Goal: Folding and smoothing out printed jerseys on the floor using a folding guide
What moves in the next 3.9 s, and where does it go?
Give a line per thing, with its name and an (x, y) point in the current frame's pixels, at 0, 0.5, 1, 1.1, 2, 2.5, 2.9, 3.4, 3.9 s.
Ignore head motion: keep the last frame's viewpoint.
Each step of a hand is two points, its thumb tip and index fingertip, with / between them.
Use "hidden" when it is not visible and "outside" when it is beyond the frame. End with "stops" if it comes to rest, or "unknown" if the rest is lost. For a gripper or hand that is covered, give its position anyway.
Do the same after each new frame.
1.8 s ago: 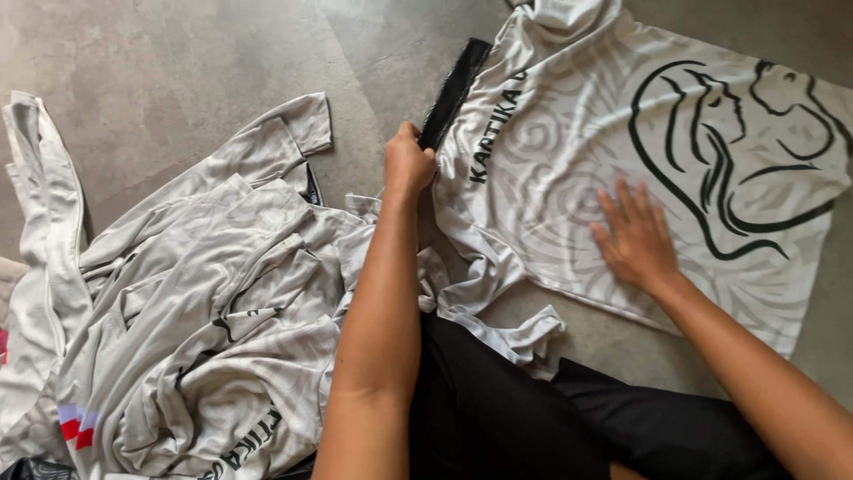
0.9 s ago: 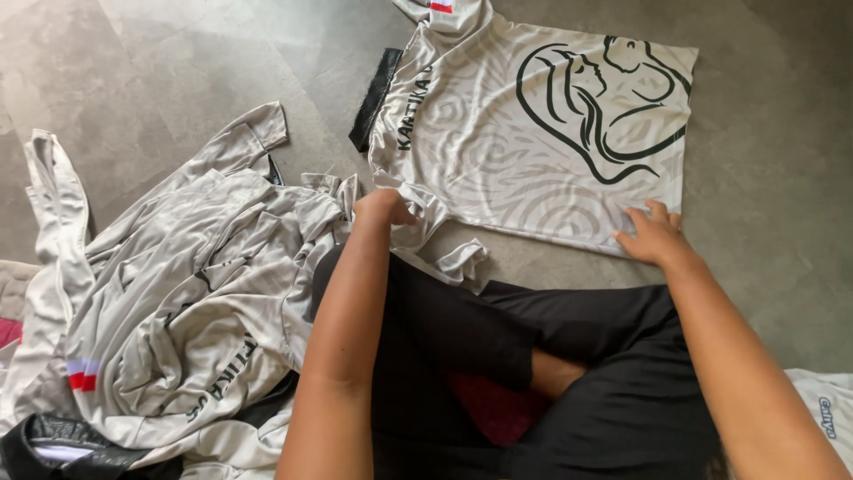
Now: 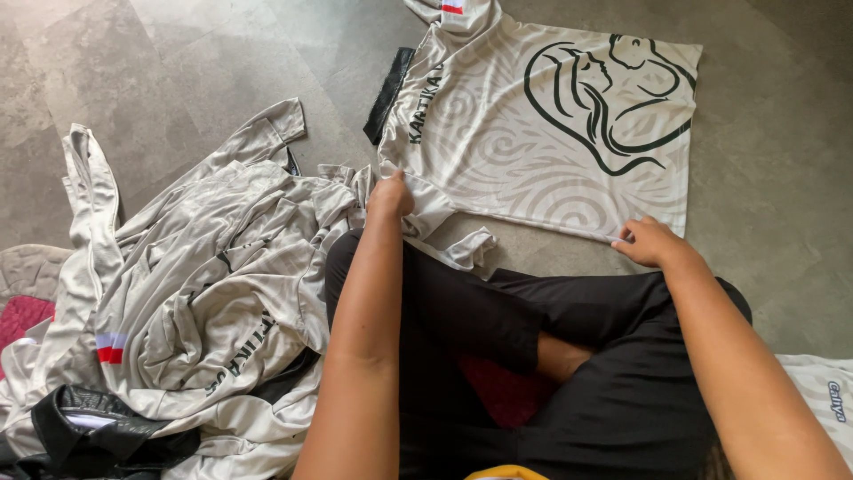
left hand: (406, 203)/(400, 175) (425, 192)/(408, 182) (463, 270)/(451, 240) (463, 267)/(452, 239) (445, 224)/(434, 207) (451, 230)/(440, 204) (453, 269)/(435, 242) (425, 202)/(416, 210) (438, 216)/(430, 206)
right hand: (613, 245)/(621, 240) (616, 250)/(624, 239) (613, 249)/(630, 248) (613, 244)/(637, 255) (671, 248)/(683, 252) (670, 261)/(688, 249) (612, 256)/(614, 241) (622, 250)/(621, 248) (623, 251)/(622, 252)

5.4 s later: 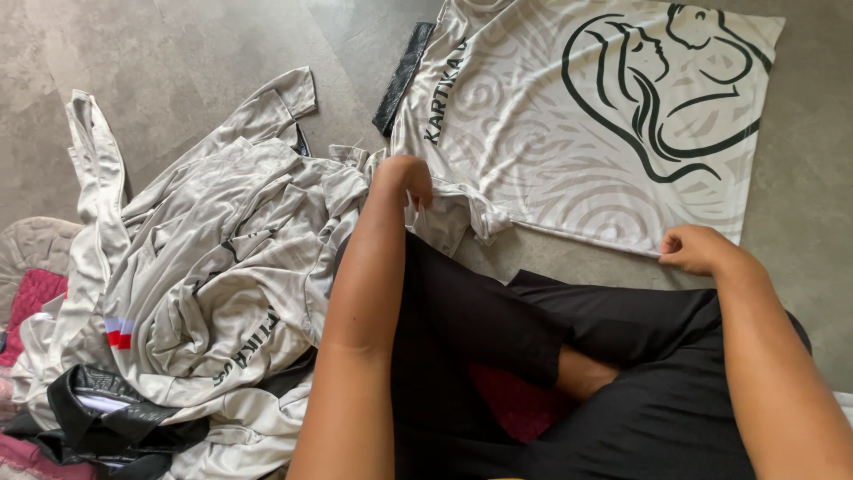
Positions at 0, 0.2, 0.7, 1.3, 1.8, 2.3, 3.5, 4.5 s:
white jersey with black mother-and-child print: (562, 107) (561, 105) (563, 108) (564, 96) (563, 88) (565, 90) (565, 86) (570, 99)
left hand: (426, 207)/(422, 211) (432, 170)/(434, 171) (424, 229)/(437, 187) (445, 132)/(444, 99) (446, 109)/(436, 67) (434, 121)/(433, 124) (438, 98)/(421, 78) (386, 148)/(394, 141)
right hand: (667, 260)/(666, 262) (666, 260)/(669, 260) (666, 259)/(671, 260) (696, 195)/(703, 193) (715, 168)/(732, 163) (735, 184)/(746, 189) (731, 172)/(742, 154) (743, 217)/(764, 196)

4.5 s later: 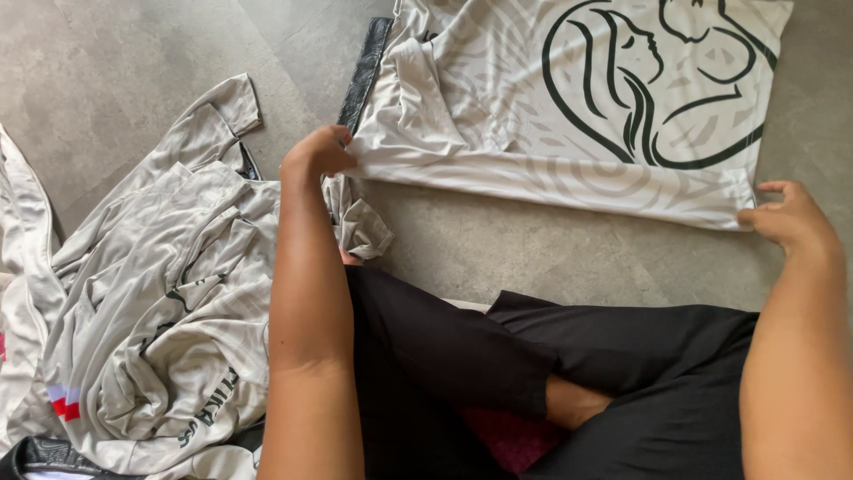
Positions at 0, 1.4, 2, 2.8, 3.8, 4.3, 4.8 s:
white jersey with black mother-and-child print: (546, 96) (550, 108) stops
left hand: (343, 164)/(352, 153) (435, 83)/(430, 87) (446, 110)/(438, 100) (395, 99)/(387, 101) (354, 165)/(360, 141) (458, 147)/(491, 140) (469, 140)/(477, 134)
right hand: (739, 218)/(761, 192) (747, 207)/(748, 201) (733, 212)/(738, 207) (739, 210)/(742, 202) (759, 220)/(767, 206) (729, 205)/(724, 196) (734, 198)/(734, 201)

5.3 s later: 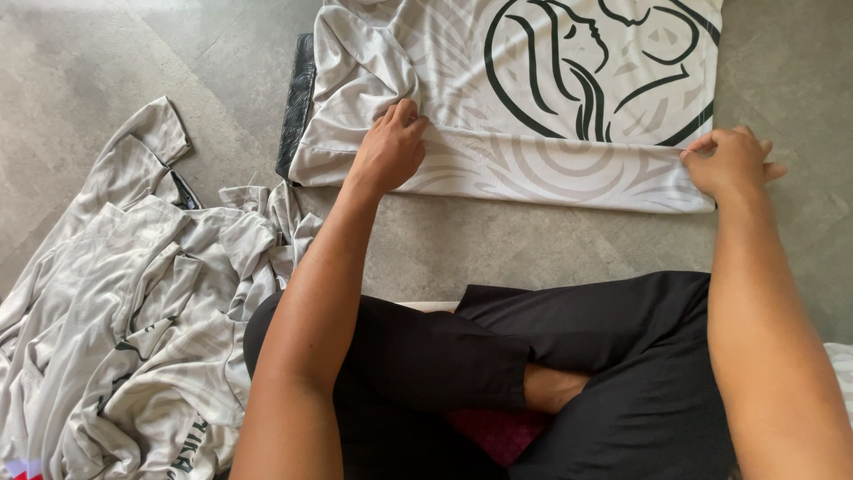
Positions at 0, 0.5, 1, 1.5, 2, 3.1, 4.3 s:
white jersey with black mother-and-child print: (490, 88) (503, 110) stops
left hand: (417, 141)/(419, 130) (476, 170)/(478, 132) (481, 187)/(482, 139) (478, 193)/(478, 138) (479, 193)/(482, 138) (487, 206)/(491, 152) (502, 238)/(504, 183)
right hand: (683, 155)/(684, 161) (622, 143)/(630, 126) (496, 216)/(482, 177) (471, 221)/(455, 165) (475, 222)/(458, 168) (653, 225)/(630, 184) (493, 260)/(497, 202)

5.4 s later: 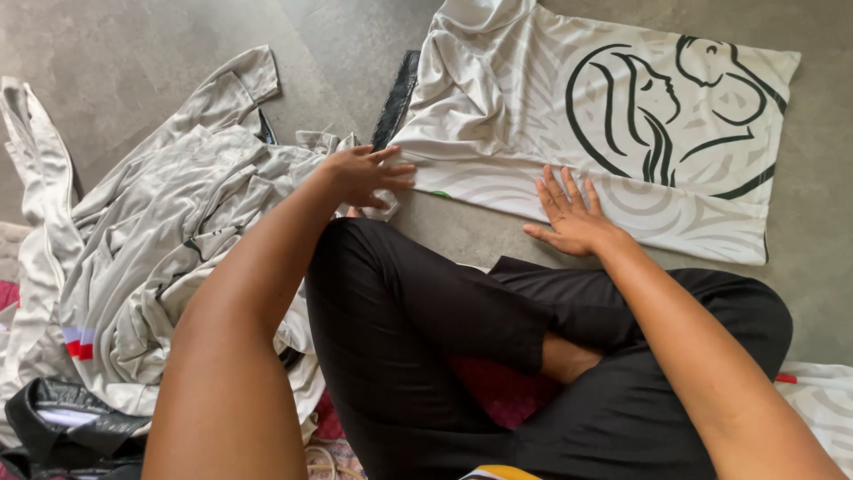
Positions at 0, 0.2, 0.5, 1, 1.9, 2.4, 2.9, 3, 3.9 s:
left hand: (387, 213)/(414, 187) (399, 182)/(397, 156) (388, 166)/(380, 158) (391, 170)/(390, 151) (395, 181)/(378, 167) stops

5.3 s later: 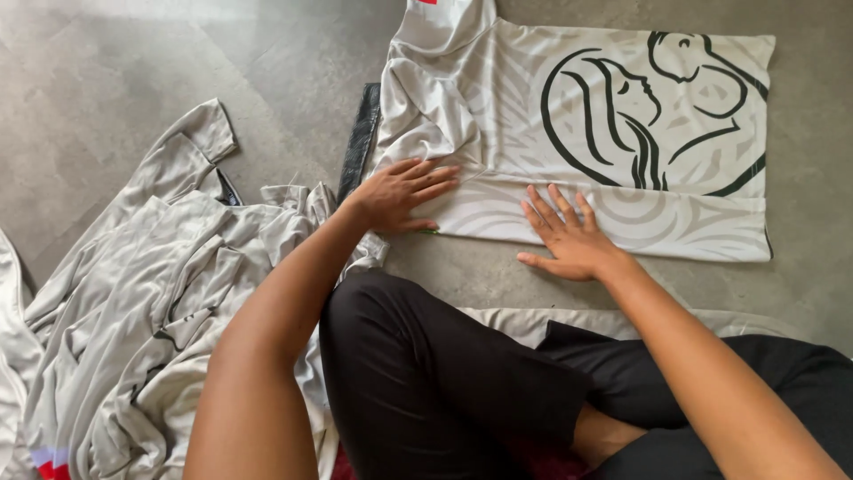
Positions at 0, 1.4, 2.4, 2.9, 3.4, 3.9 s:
right hand: (520, 259)/(522, 205) (709, 240)/(691, 201) (594, 241)/(574, 212) (699, 243)/(687, 202) (536, 171)/(535, 152) (420, 102)/(427, 62)

